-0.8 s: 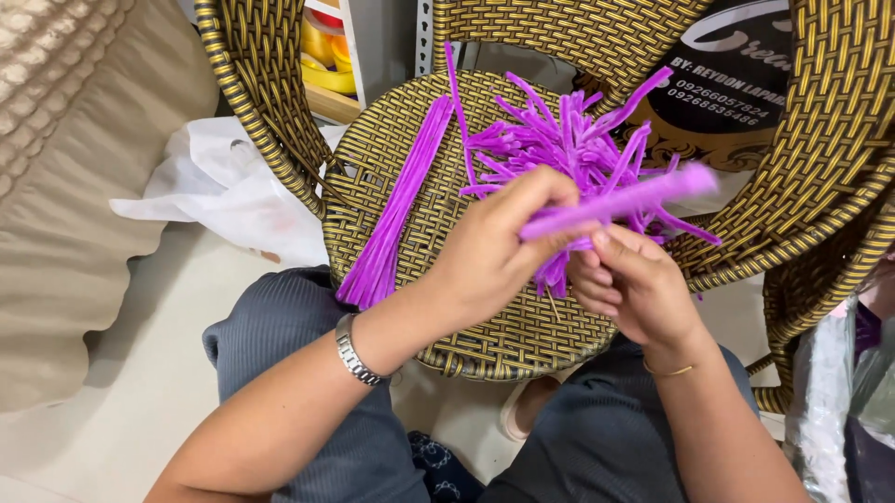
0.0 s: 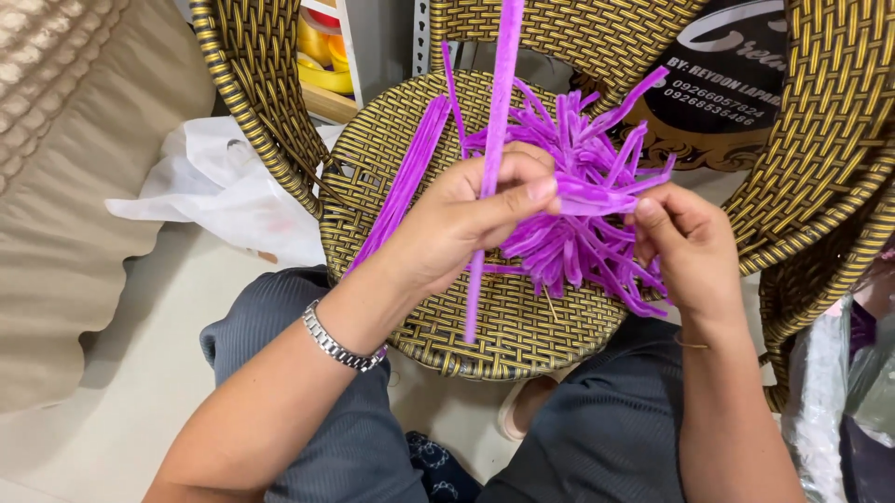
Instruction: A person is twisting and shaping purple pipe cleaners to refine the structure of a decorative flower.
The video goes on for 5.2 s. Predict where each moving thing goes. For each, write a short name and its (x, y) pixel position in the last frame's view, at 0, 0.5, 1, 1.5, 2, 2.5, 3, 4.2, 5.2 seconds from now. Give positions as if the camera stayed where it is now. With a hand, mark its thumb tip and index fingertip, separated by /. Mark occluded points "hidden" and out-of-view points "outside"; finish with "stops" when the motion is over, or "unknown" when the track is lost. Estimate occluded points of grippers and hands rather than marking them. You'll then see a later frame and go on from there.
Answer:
long straight purple pipe cleaner: (491, 175) (499, 203) (545, 230) (561, 248) (563, 254) (566, 260) (559, 255) (545, 236) (527, 209)
purple pipe cleaner flower petal: (593, 198) (586, 202) (591, 246) (607, 262) (587, 272) (574, 247) (578, 246) (608, 236) (556, 238)
left hand: (549, 190)/(558, 203) (568, 223)/(596, 180) (587, 244)/(618, 218) (588, 254)/(622, 237) (586, 258)/(596, 261) (577, 253)/(568, 235) (567, 244)/(570, 239) (619, 290)/(619, 258) (573, 184)/(580, 199)
right hand: (639, 201)/(634, 222) (597, 226)/(590, 239) (606, 249)/(581, 253) (616, 251)/(588, 259) (611, 257)/(581, 275) (592, 239)/(575, 261) (589, 241)/(561, 265) (652, 210)/(627, 244) (581, 248)/(548, 272)

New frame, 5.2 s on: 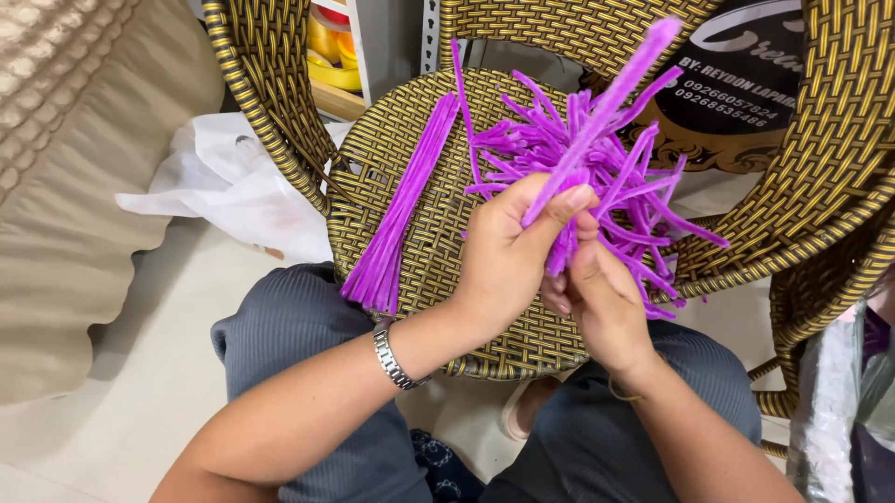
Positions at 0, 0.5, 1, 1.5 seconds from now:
long straight purple pipe cleaner: (536, 211) (522, 198) (515, 189) (511, 189)
purple pipe cleaner flower petal: (565, 240) (558, 222) (547, 213) (548, 222)
left hand: (583, 186)/(590, 202) (576, 175)/(585, 185) (565, 172)/(575, 189) (561, 171)/(576, 184)
right hand: (589, 251)/(555, 275) (572, 246)/(548, 270) (538, 250)/(528, 267) (547, 237)/(535, 274)

